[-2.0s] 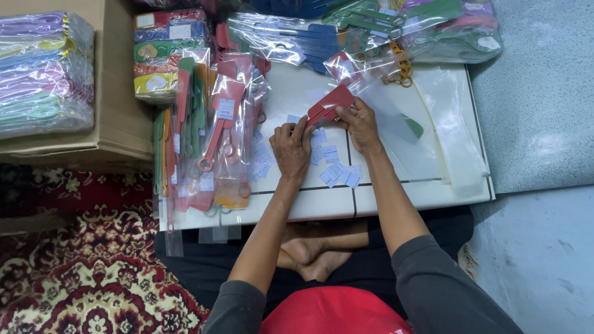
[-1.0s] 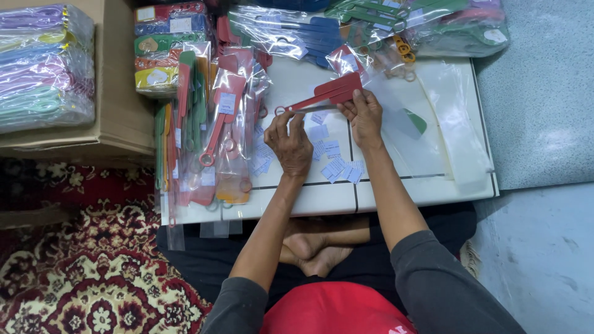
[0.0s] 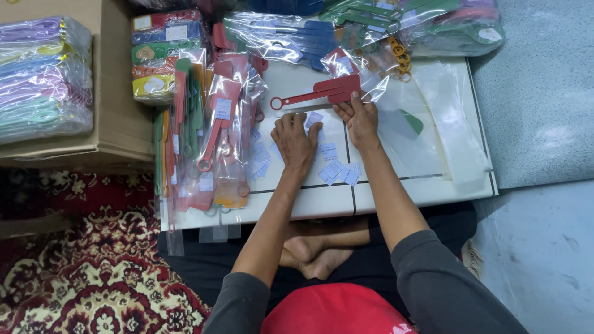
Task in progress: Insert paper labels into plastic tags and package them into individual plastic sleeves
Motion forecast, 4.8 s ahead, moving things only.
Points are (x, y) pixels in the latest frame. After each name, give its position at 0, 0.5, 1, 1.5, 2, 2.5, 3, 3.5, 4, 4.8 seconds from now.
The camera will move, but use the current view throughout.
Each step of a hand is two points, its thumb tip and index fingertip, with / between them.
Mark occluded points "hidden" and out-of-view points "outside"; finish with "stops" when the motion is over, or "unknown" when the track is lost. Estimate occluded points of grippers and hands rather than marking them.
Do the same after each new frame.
red plastic tag with ring handle: (325, 92) (323, 94) (320, 103) (321, 101) (320, 102) (318, 101) (317, 102) (320, 101) (327, 102) (334, 119)
clear plastic sleeve: (364, 87) (363, 88) (357, 87) (356, 86) (356, 84) (357, 84) (357, 84) (359, 80) (363, 75) (353, 87)
small white paper label: (314, 119) (316, 118) (309, 109) (316, 103) (320, 101) (324, 103) (331, 96) (335, 93) (348, 88) (349, 101)
left hand: (319, 123)/(306, 118) (315, 124)/(313, 118) (307, 111)/(301, 103) (314, 104)/(307, 104) (317, 102)/(311, 102) (319, 104)/(316, 100) (315, 108)/(306, 97) (319, 108)/(310, 94) (306, 129)/(301, 113) (317, 151)/(319, 145)
right hand: (354, 89)/(352, 91) (351, 90)/(349, 93) (344, 95)/(340, 94) (342, 94)/(339, 92) (341, 95)/(338, 94) (331, 98)/(335, 96) (332, 96)/(336, 93) (337, 95)/(339, 91) (355, 87)/(351, 88) (376, 77)/(342, 72)

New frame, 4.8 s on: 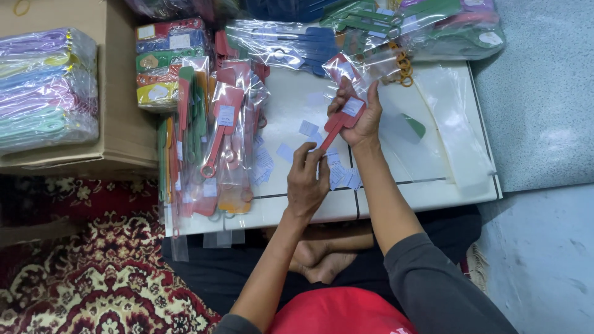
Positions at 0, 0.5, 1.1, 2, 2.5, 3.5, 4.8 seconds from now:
red plastic tag with ring handle: (337, 125) (335, 125) (338, 119) (336, 104) (339, 98) (330, 95) (338, 92)
clear plastic sleeve: (355, 93) (343, 93) (342, 92) (336, 105) (338, 101) (328, 103) (336, 98)
small white paper label: (352, 107) (342, 103) (344, 91) (350, 85) (352, 80) (342, 76) (352, 70)
left hand: (321, 157)/(323, 151) (347, 162)/(335, 155) (334, 163)/(338, 152) (316, 142)/(313, 129) (316, 142)/(313, 136) (312, 148)/(310, 142) (317, 151)/(294, 134)
right hand: (378, 82)/(344, 78) (360, 95)/(321, 93) (356, 102)/(319, 100) (326, 122)/(307, 119) (328, 122)/(305, 123) (328, 124)/(327, 119) (325, 120)/(331, 116)

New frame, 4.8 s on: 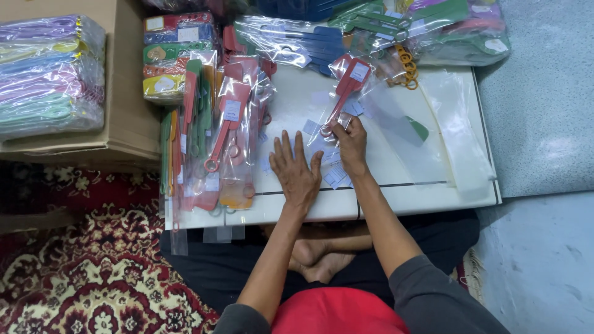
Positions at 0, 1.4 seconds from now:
small heap of paper labels: (270, 163) (320, 151)
left hand: (322, 151)/(299, 133) (334, 156)/(303, 131)

